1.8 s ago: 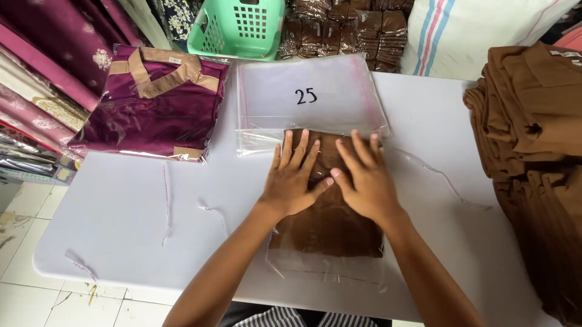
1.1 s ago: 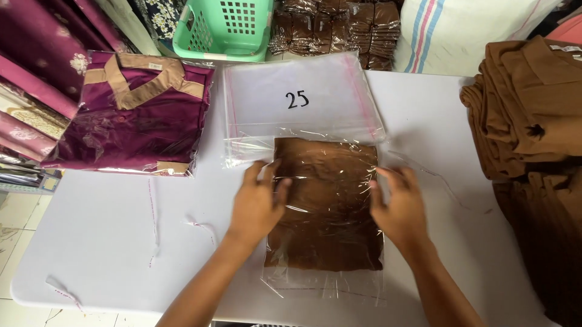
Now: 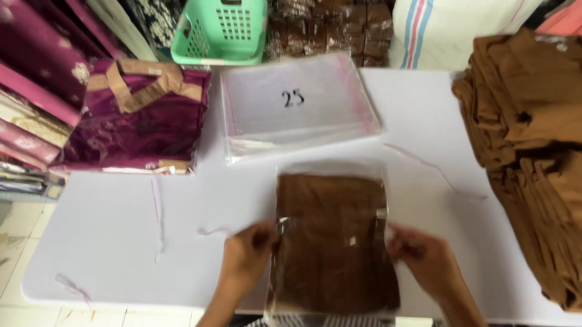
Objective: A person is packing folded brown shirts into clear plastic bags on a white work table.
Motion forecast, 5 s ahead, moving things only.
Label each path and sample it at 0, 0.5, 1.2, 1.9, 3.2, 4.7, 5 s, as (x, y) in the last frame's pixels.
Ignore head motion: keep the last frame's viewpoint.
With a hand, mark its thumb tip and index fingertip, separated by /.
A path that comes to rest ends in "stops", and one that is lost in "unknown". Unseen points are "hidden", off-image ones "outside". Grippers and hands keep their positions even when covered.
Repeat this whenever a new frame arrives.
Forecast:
folded brown shirt in clear plastic bag: (333, 243) (329, 222) (337, 249) (338, 216) (342, 222) (339, 209) (334, 198)
left hand: (271, 241)/(275, 230) (257, 238)/(256, 224) (271, 267)/(270, 270) (282, 211)/(282, 212) (285, 198)/(285, 200) (290, 148)/(287, 146) (287, 137)/(282, 130)
right hand: (395, 250)/(390, 227) (394, 246)/(393, 224) (396, 304)/(391, 277) (388, 248)/(390, 222) (387, 202)/(388, 204) (380, 137)/(378, 140) (374, 128)/(373, 133)

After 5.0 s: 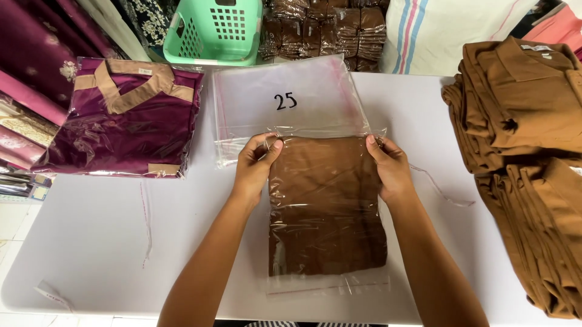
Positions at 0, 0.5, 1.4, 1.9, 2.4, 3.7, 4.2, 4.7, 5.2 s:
folded brown shirt in clear plastic bag: (326, 205) (322, 203) (325, 237) (323, 246) (323, 244) (302, 168) (320, 164) (346, 218) (312, 224)
left hand: (280, 143)/(275, 137) (263, 206)/(264, 207) (270, 234)/(270, 233) (272, 242)/(268, 229) (257, 271)/(273, 266) (223, 120)/(222, 105) (234, 106)/(231, 83) (310, 112)/(332, 103) (305, 199)/(276, 128)
right hand: (367, 136)/(366, 140) (373, 206)/(374, 208) (380, 249)/(374, 231) (375, 269)/(375, 233) (381, 280)/(367, 273) (394, 150)/(390, 149) (413, 138)/(413, 135) (283, 164)/(289, 167) (293, 142)/(305, 152)

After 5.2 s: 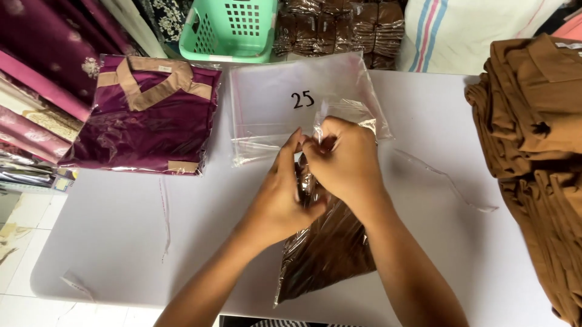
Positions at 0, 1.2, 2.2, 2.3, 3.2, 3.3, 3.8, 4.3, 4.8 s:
folded brown shirt in clear plastic bag: (329, 227) (332, 212) (332, 217) (330, 217) (333, 212) (334, 212) (334, 212) (331, 214) (329, 216)
thin adhesive backing strip: hidden hidden hidden hidden hidden hidden hidden (388, 110) (375, 115)
left hand: (322, 202)/(294, 130) (290, 119)/(289, 116) (326, 179)/(319, 152) (345, 164)/(344, 147) (389, 136)/(382, 140) (389, 134)/(381, 140) (387, 133)/(384, 132) (370, 115)/(372, 115) (352, 125)/(349, 131)
right hand: (312, 144)/(324, 155) (388, 144)/(390, 142) (393, 156)/(403, 150) (386, 146)/(387, 151) (391, 143)/(390, 138) (393, 145)/(391, 141) (393, 138)/(390, 136) stops

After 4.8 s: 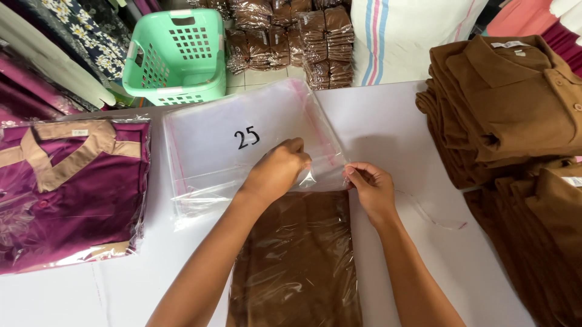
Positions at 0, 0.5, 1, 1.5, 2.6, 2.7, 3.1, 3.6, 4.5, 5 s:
thin adhesive backing strip: (306, 176) (275, 177) (258, 181) (235, 175) (168, 179) (187, 188) stops
left hand: (302, 161)/(300, 169) (277, 150)/(281, 153) (266, 170)/(264, 175) (227, 146)/(231, 146) (182, 183)/(165, 162) (183, 184)/(163, 190) (241, 186)/(235, 180) (241, 190)/(237, 184) (248, 184)/(241, 184) (238, 199)/(228, 190)
right hand: (347, 169)/(346, 166) (345, 170)/(345, 166) (348, 169)/(347, 166) (348, 168)/(347, 166) (340, 179)/(348, 169) (339, 182)/(347, 171) (341, 180)/(347, 179) (341, 180)/(346, 180) (341, 174)/(342, 180) (350, 191)/(345, 179)

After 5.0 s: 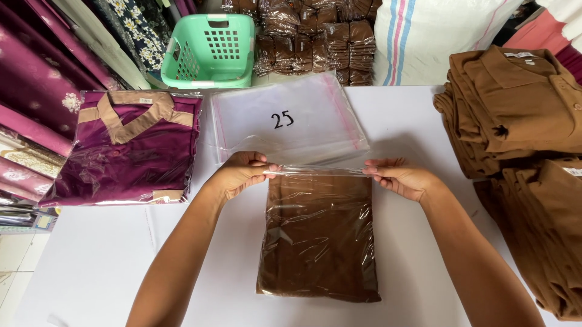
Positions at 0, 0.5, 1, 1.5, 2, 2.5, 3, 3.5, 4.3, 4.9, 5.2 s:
folded brown shirt in clear plastic bag: (319, 233) (319, 237) (319, 240) (321, 239) (319, 239) (324, 235) (332, 246) (325, 250) (324, 246) (330, 246) (253, 227)
left hand: (275, 168)/(265, 160) (272, 186)/(264, 174) (265, 183)/(259, 178) (326, 218)/(316, 185) (311, 215)/(301, 182) (284, 219)/(269, 196) (268, 234)/(275, 237) (307, 245)/(298, 209) (326, 238)/(314, 206) (284, 263)/(273, 235) (179, 249)/(170, 219)
right hand: (372, 172)/(367, 162) (372, 189)/(367, 167) (370, 194)/(382, 174) (329, 215)/(330, 186) (338, 219)/(345, 184) (350, 228)/(364, 213) (387, 230)/(392, 237) (359, 244)/(354, 211) (330, 243)/(331, 213) (372, 262)/(376, 234) (306, 240)/(308, 204)

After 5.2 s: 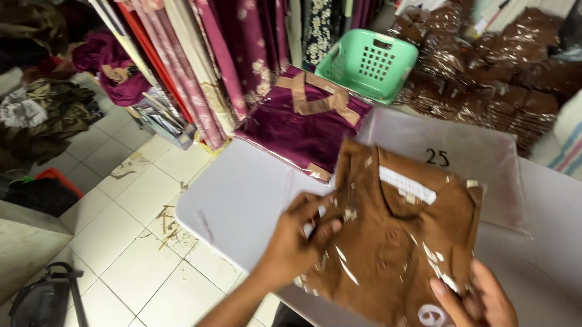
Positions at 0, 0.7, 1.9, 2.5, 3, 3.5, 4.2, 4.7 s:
folded brown shirt in clear plastic bag: (398, 241) (308, 120) (304, 114) stops
thin adhesive backing strip: hidden hidden (415, 182) outside outside stops
left hand: (338, 222)/(340, 195) (274, 104)/(279, 89) (370, 157)/(366, 150) (367, 180)/(365, 158) (371, 171)/(359, 169) (377, 168)/(366, 165) (355, 155)/(355, 156) (349, 134)/(349, 131)
right hand: (433, 282)/(446, 250) (321, 137)/(340, 128) (420, 189)/(412, 184) outside (461, 201)/(463, 183) (442, 197)/(443, 175) (427, 194)/(428, 175) (428, 193)/(429, 175)

